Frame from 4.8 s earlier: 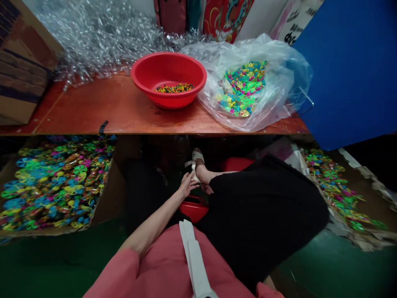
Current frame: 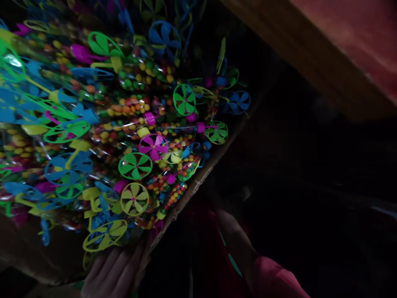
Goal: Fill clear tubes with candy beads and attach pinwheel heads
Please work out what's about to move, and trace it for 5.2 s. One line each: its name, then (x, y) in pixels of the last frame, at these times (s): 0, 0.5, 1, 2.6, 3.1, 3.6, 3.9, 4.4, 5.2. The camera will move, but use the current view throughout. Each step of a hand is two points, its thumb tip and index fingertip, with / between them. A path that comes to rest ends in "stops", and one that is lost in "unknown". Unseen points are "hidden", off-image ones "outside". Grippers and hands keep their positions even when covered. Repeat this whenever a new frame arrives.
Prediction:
small plastic pinwheel piece: hidden hidden (228, 176) hidden (266, 295) hidden hidden hidden hidden

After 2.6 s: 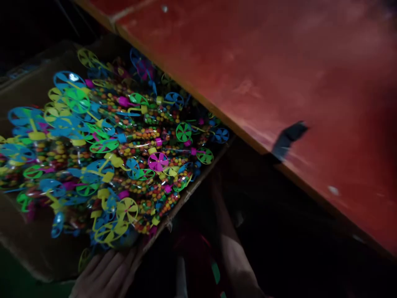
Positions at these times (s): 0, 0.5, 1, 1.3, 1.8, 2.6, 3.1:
left hand: (128, 259)/(135, 253) (129, 260)/(135, 240) (127, 264)/(135, 245) (73, 256)/(80, 238) (86, 258)/(101, 233) (86, 249)/(75, 249) unknown
right hand: (211, 170)/(215, 164) (234, 288)/(226, 251) unknown

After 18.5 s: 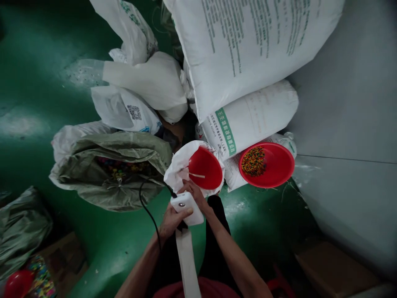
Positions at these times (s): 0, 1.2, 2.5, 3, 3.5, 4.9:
red basin with candy beads: (267, 165) (267, 165) hidden (266, 164) (296, 150) (280, 146)
small red scoop bowl: (205, 169) (215, 202) hidden (295, 148) stops
white power bank with cable: (187, 209) (168, 200) hidden hidden hidden (190, 196)
left hand: (194, 209)/(192, 198) (172, 196)/(174, 183) unknown
right hand: (183, 187)/(178, 191) (224, 184)/(222, 181) unknown

